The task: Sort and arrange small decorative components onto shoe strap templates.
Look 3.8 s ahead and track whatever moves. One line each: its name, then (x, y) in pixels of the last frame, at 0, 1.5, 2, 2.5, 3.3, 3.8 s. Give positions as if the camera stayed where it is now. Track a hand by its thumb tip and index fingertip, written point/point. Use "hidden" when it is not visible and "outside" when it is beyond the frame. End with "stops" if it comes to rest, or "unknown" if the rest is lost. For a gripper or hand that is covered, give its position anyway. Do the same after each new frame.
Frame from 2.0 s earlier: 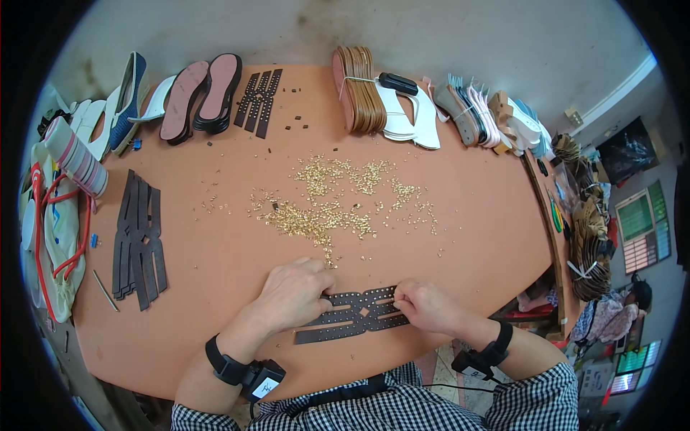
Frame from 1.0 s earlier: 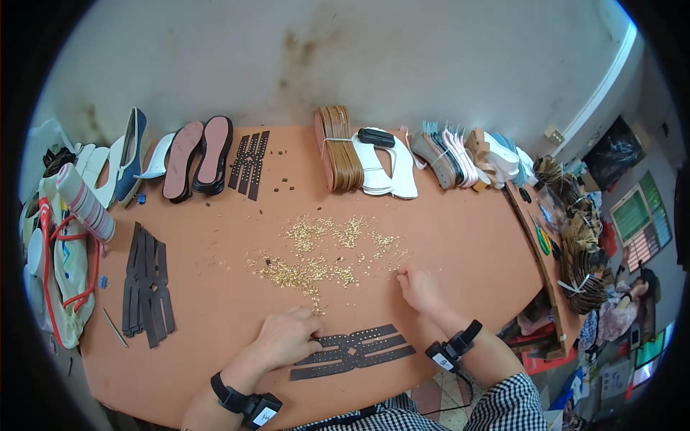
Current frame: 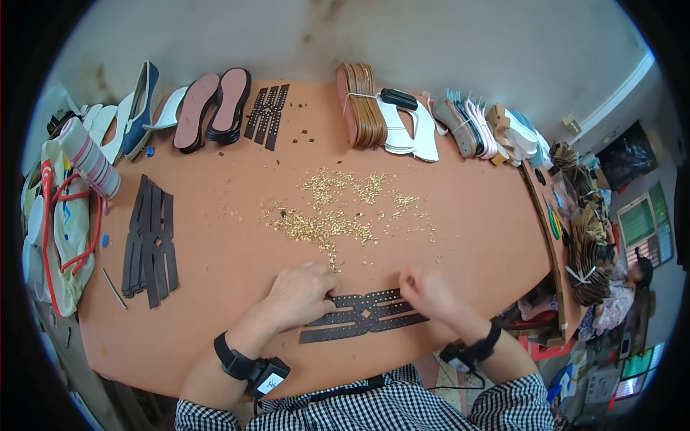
right hand: (404, 282)/(406, 281) (391, 314)/(388, 305) (375, 305)/(378, 302) (380, 307)/(386, 301) (404, 236)/(408, 233) (404, 274)/(408, 269)

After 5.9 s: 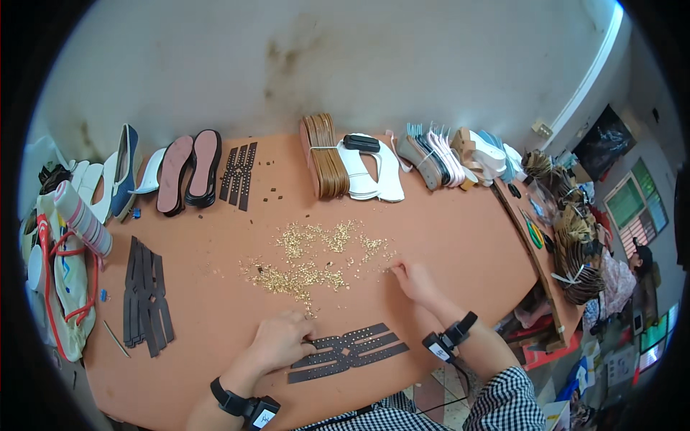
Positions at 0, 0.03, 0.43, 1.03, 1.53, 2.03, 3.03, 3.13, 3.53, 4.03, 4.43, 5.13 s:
right hand: (393, 269)/(394, 269) (393, 266)/(394, 266) (393, 266)/(392, 264) (395, 266)/(395, 262) (392, 264)/(394, 263) (374, 342)/(376, 339) (370, 345)/(372, 340) stops

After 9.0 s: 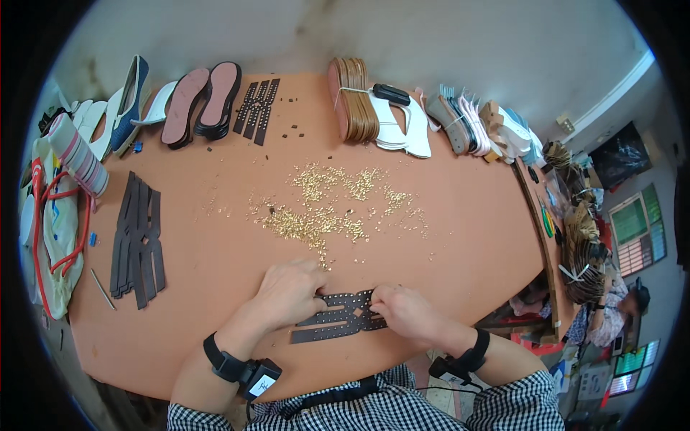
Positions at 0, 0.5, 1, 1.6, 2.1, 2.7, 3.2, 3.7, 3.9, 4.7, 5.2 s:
right hand: (376, 306)/(378, 303) (374, 302)/(380, 299) (406, 235)/(407, 233) (407, 227)/(406, 217) (406, 225)/(409, 217) (381, 309)/(382, 301) (378, 306)/(380, 299) (377, 309)/(379, 301) (378, 307)/(382, 301) (377, 300)/(375, 293) (380, 297)/(377, 296)

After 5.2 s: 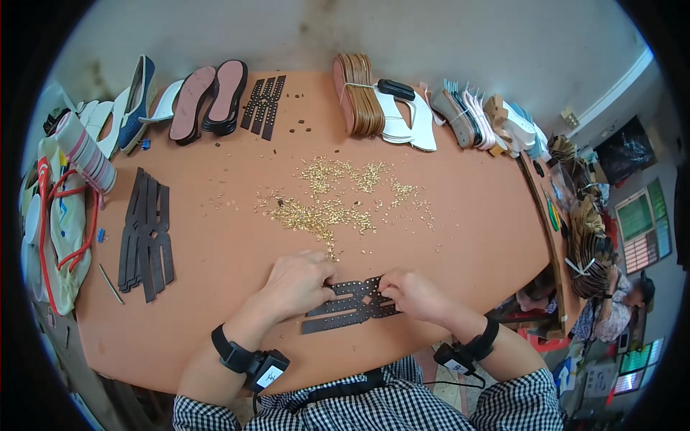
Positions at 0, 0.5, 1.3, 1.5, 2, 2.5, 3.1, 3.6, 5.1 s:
left hand: (333, 295)/(326, 283) (330, 295)/(325, 286) (325, 296)/(316, 286) (324, 291)/(312, 285) (314, 285)/(308, 278) (325, 284)/(318, 274) (330, 283)/(324, 275) stops
right hand: (386, 289)/(383, 289) (378, 293)/(384, 293) (402, 265)/(401, 265) (419, 232)/(418, 232) (415, 226)/(414, 224) (420, 223)/(422, 225) (385, 303)/(389, 298) (379, 309)/(381, 301) (374, 299)/(373, 294)

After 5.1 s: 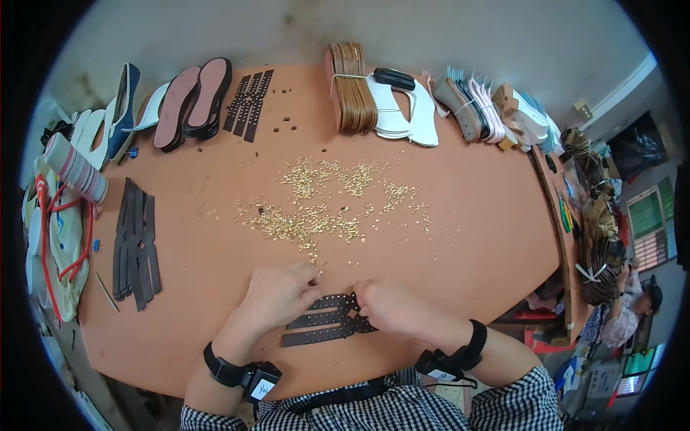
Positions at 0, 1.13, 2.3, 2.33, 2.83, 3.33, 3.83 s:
right hand: (363, 309)/(363, 304) (371, 308)/(368, 306) (368, 315)/(367, 310) (367, 316)/(366, 311) (357, 314)/(346, 308) (356, 315)/(350, 311) (363, 308)/(364, 305)

